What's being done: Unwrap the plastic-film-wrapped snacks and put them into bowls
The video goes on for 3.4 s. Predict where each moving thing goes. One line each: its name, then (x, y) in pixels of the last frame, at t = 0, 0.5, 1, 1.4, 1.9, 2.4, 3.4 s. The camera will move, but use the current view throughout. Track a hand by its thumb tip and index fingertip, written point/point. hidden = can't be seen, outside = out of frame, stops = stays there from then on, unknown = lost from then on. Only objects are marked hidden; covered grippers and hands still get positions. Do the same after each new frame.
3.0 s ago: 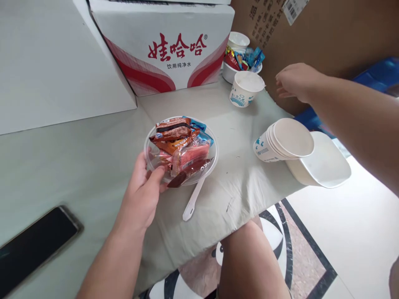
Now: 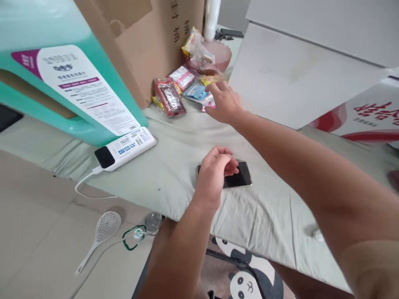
blue and pink snack bundle: (201, 93) (203, 102) (215, 121) (225, 120) stops
pink ribbed bowl: (212, 56) (212, 56) (212, 56) (212, 55) (202, 45) (226, 113) (324, 158)
yellow snack bundle: (193, 43) (193, 43) (193, 43) (193, 43) (182, 21) (195, 98) (281, 137)
white spicy strip packet: hidden hidden hidden hidden hidden (225, 120) (290, 142)
green-edged silver snack bundle: hidden hidden hidden hidden hidden (231, 137) (292, 168)
left hand: (230, 156)/(229, 158) (222, 157)/(222, 163) (230, 147)/(225, 154) (212, 137)/(214, 146) (198, 142)/(202, 152) (185, 143)/(181, 152) (284, 160)/(276, 169)
right hand: (201, 108)/(201, 93) (208, 112)/(202, 101) (214, 114)/(212, 108) (205, 71)/(204, 69) (203, 67)/(201, 65) (252, 142)/(254, 147) (288, 152)/(298, 138)

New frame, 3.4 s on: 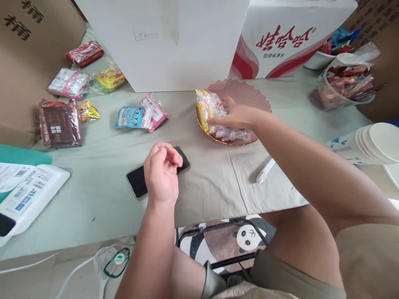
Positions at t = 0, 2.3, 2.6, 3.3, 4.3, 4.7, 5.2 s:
yellow snack bundle: (204, 109) (77, 132) stops
white spicy strip packet: (216, 110) (98, 120) stops
green-edged silver snack bundle: (231, 133) hidden (128, 134) stops
clear plastic film sheet: hidden (155, 127) (244, 168) (288, 169) (246, 178) (259, 193) (257, 179)
small gold and black snack packet: hidden (156, 132) (244, 171) (288, 175) (243, 187) (254, 196) (252, 181)
small gold and black snack packet: hidden (155, 125) (244, 166) (287, 167) (245, 181) (255, 190) (253, 176)
white paper cup with blue print: (382, 143) (382, 143) (382, 143) outside (294, 116) stops
left hand: (168, 144)/(172, 155) (101, 154)/(97, 147) (244, 182)/(240, 162) (289, 178)/(276, 162) (244, 163)/(251, 161) (248, 162)/(269, 188) (262, 187)/(248, 168)
right hand: (208, 123)/(220, 102) (147, 123)/(165, 120) (265, 169)/(250, 156) (396, 144)/(376, 141) (283, 151)/(277, 137) (262, 189)/(258, 183) (269, 163)/(268, 155)

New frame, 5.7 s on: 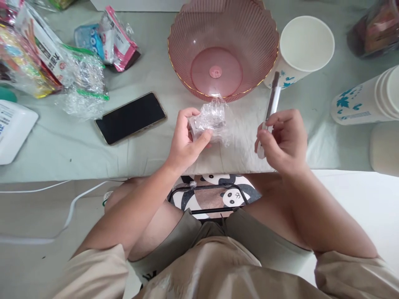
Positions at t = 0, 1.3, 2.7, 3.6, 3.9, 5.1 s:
clear plastic film sheet: (211, 122) (203, 121) (226, 134) (230, 134) (232, 126) (205, 126)
small gold and black snack packet: (206, 126) (204, 126) (219, 130) (216, 136) (208, 129) (217, 138)
small gold and black snack packet: (208, 121) (206, 120) (222, 125) (218, 130) (212, 125) (223, 132)
white utility knife: (269, 115) (249, 128) stops
left hand: (217, 129)/(201, 116) (181, 119)/(185, 113) (194, 158)/(213, 118) (221, 139)/(207, 121) (207, 126)/(199, 117) unknown
right hand: (254, 129)/(261, 125) (246, 137)/(250, 125) (272, 115)/(276, 118) (252, 140)/(251, 132) (265, 134)/(264, 121) (210, 144)/(217, 129)

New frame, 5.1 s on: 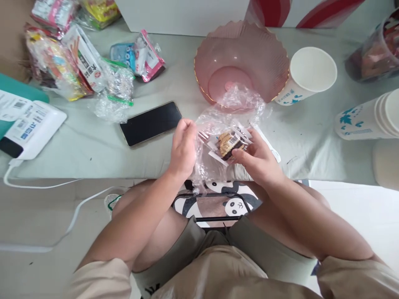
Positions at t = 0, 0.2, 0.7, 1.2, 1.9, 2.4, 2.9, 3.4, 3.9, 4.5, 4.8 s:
clear plastic film sheet: (224, 133) (197, 126) (176, 142) (194, 132) (209, 134) (201, 124) (215, 109) (206, 104) (206, 105) (207, 143) (215, 150)
small gold and black snack packet: (229, 145) (235, 148) (227, 87) stops
small gold and black snack packet: (235, 140) (242, 141) (244, 69) stops
right hand: (229, 149)/(234, 137) (234, 150)/(241, 132) (265, 81)/(282, 55) (226, 135)/(231, 123) (259, 116)/(256, 131) (247, 132)/(252, 129) (295, 111)/(284, 115) (285, 109)/(278, 122) (265, 128)/(282, 102) (252, 129)/(247, 125) (253, 130)/(250, 124)

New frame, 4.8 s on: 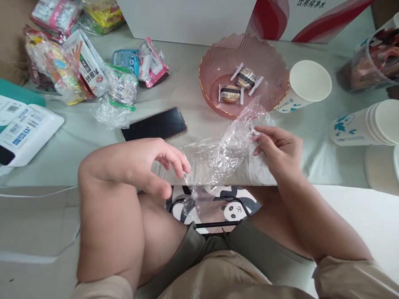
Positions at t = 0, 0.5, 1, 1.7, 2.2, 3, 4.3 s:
clear plastic film sheet: (221, 156) (211, 147) (224, 133) (214, 111) (210, 132) (204, 133) (219, 139)
left hand: (177, 207)/(183, 183) (187, 128)/(186, 135) (135, 154)/(169, 98) (171, 115)/(162, 90) (174, 132)/(166, 97) (168, 133)/(174, 109) (143, 70)/(122, 80)
right hand: (257, 136)/(253, 130) (254, 141)/(253, 137) (288, 131)/(294, 127) (282, 131)/(284, 115) (258, 142)/(269, 117) (290, 142)/(295, 112) (286, 142)/(295, 134)

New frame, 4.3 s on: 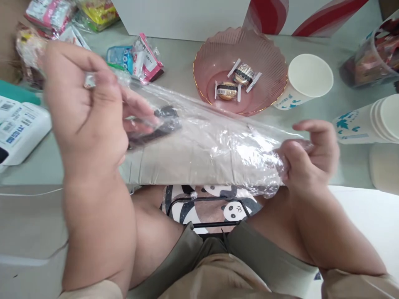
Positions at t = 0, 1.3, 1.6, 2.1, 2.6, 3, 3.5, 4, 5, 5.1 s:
clear plastic film sheet: (209, 137) (230, 151) (227, 141) (219, 148) (220, 157) (217, 146) (221, 138) (223, 152) (227, 153) (228, 150)
left hand: (122, 62)/(104, 75) (231, 156)/(217, 160) (215, 136)/(209, 145) (209, 145)/(216, 134) (202, 137)/(207, 148) (203, 145)/(203, 128) (211, 144)/(206, 138) (196, 134)/(198, 142) (227, 153)/(230, 146) (227, 159)/(234, 145)
right hand: (282, 140)/(291, 131) (248, 133)/(244, 158) (260, 131)/(247, 147) (240, 142)/(236, 125) (250, 145)/(235, 153) (229, 149)/(247, 113) (243, 143)/(247, 125) (249, 140)/(241, 148) (225, 159)/(229, 158) (225, 159)/(226, 154)

